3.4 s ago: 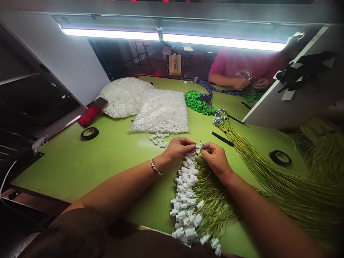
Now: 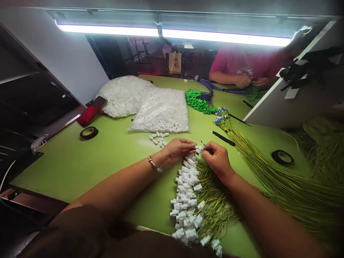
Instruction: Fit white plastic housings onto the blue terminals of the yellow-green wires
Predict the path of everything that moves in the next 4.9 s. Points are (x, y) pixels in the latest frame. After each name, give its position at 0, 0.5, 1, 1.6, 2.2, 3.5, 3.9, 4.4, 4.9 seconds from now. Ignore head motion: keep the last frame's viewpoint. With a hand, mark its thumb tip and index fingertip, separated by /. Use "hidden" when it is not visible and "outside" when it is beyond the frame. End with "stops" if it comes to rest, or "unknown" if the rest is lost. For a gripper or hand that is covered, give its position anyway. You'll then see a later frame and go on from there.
left hand: (198, 146)/(195, 146) (200, 147)/(195, 148) (200, 147)/(196, 149) (202, 148)/(196, 149) (201, 146)/(195, 148) (166, 145)/(169, 146) (194, 145)/(193, 144) (196, 149)/(195, 146) (197, 146)/(193, 146)
right hand: (204, 152)/(205, 155) (203, 151)/(203, 153) (203, 151)/(204, 152) (202, 152)/(204, 154) (201, 152)/(202, 153) (200, 150)/(200, 152) (201, 153)/(199, 155) (199, 154)/(198, 156) (201, 152)/(199, 152)

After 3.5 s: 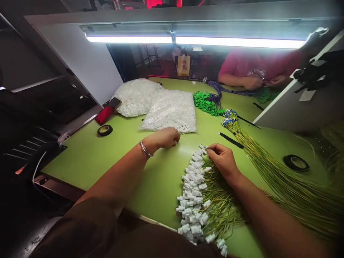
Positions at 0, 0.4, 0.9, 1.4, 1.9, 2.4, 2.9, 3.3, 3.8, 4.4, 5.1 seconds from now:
left hand: (173, 144)/(176, 145) (201, 145)/(200, 144) (203, 149)/(202, 147) (204, 146)/(199, 146) (205, 148)/(201, 147) (202, 156)/(201, 154) (173, 133)/(175, 134) (184, 137)/(187, 136) (202, 146)/(199, 143) (204, 146)/(203, 146) (207, 148)/(202, 151)

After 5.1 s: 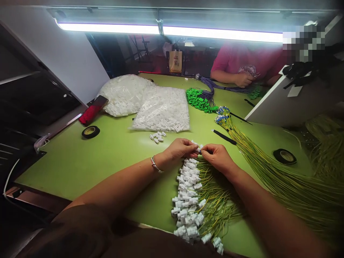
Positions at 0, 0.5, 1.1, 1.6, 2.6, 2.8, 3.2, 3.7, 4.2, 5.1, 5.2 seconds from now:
yellow-green wire bundle with white housings: (209, 196) (209, 196) (209, 196) (209, 196) (225, 193) (223, 192) (229, 177) (223, 177) (243, 166) (229, 163) (227, 155)
black tape roll: (285, 156) (285, 156) (285, 156) (285, 156) (285, 156) (285, 156) (285, 156) (285, 156) (285, 156) (280, 148) (264, 157)
left hand: (202, 146)/(197, 149) (202, 148)/(197, 150) (194, 140)/(195, 138) (193, 141)/(195, 137) (244, 208)/(243, 184) (237, 197)/(237, 189) (241, 186)/(249, 172) (227, 179)/(225, 175) (234, 166)/(235, 166) (220, 164)/(217, 162) (222, 159)/(219, 157)
right hand: (203, 152)/(202, 157) (204, 153)/(204, 155) (248, 128)/(243, 129) (249, 191)/(242, 176) (248, 196)/(252, 197) (249, 198)/(251, 194) (253, 186)/(254, 186) (245, 191)/(243, 183) (255, 180)/(255, 181) (279, 155)/(277, 154) (272, 165)/(265, 164)

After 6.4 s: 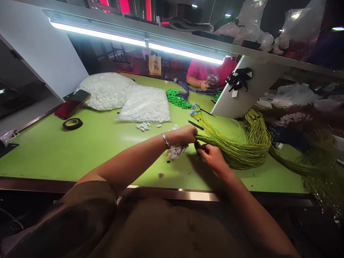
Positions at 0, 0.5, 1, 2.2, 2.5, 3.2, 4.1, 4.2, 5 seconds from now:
yellow-green wire bundle with white housings: (197, 137) (197, 139) (198, 140) (196, 144) (196, 141) (196, 139) (194, 137) (195, 137) (191, 143)
black tape roll: (198, 147) (197, 149) (198, 149) (198, 148) (195, 131) (193, 144) (189, 140) (191, 143) (190, 133)
left hand: (193, 142)/(194, 142) (192, 143)/(192, 143) (193, 143)/(193, 143) (191, 145)/(193, 146) (189, 141)/(192, 142) (192, 142)/(196, 136) (190, 139)/(193, 135) (192, 139)/(194, 136) (189, 146)/(190, 139)
right hand: (198, 150)/(197, 150) (197, 150)/(195, 151) (198, 152)/(198, 154) (201, 147)/(200, 148) (201, 119)/(200, 126) (193, 148)/(190, 149) (195, 143)/(197, 148) (190, 149)/(191, 149) (192, 124)/(195, 135)

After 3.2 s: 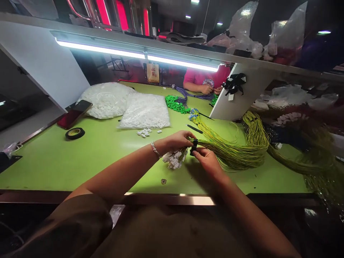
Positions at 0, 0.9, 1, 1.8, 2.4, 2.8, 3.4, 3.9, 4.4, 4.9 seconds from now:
black tape roll: (193, 148) (190, 144) (191, 147) (190, 138) (195, 150) (198, 154) (203, 161) stops
yellow-green wire bundle with blue terminals: (216, 140) (216, 140) (216, 140) (216, 140) (216, 140) (216, 140) (216, 140) (216, 140) (212, 138) (208, 131)
left hand: (192, 146)/(196, 140) (190, 143)/(193, 139) (192, 143)/(194, 140) (189, 150)/(190, 144) (200, 147)/(197, 147) (196, 143)/(195, 141) (192, 141)/(195, 138) (201, 139)/(205, 137) (184, 152)/(187, 152) (176, 145)/(178, 146)
right hand: (193, 152)/(191, 153) (195, 147)/(198, 152) (191, 153)/(192, 153) (191, 129)/(195, 139) (190, 149)/(186, 144) (190, 151)/(190, 157) (203, 155)/(202, 148) unknown

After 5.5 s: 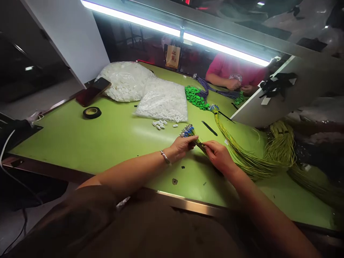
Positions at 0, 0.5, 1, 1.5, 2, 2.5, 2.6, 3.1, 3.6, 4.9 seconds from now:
black tape roll: (218, 167) (218, 167) (218, 167) (218, 167) (218, 167) (218, 167) (218, 167) (213, 138) (212, 134) (212, 134)
yellow-green wire bundle with blue terminals: (211, 153) (209, 154) (208, 149) (217, 154) (226, 159) (215, 155) (220, 159) (205, 151) (213, 152) (218, 152)
left hand: (200, 137)/(195, 139) (199, 138)/(194, 139) (199, 137)/(194, 140) (208, 156)/(209, 157) (205, 147)/(203, 148) (203, 142)/(202, 143) (209, 153)/(209, 152) (199, 137)/(197, 137) (156, 125)/(160, 124) (185, 133)/(184, 134)
right hand: (205, 147)/(201, 146) (205, 146)/(203, 149) (199, 142)/(199, 145) (201, 139)/(204, 143) (295, 89)/(293, 93) (260, 97)/(261, 95) (229, 133)/(227, 133) (213, 135)/(216, 134) (187, 141)/(187, 141) (190, 139)/(189, 141)

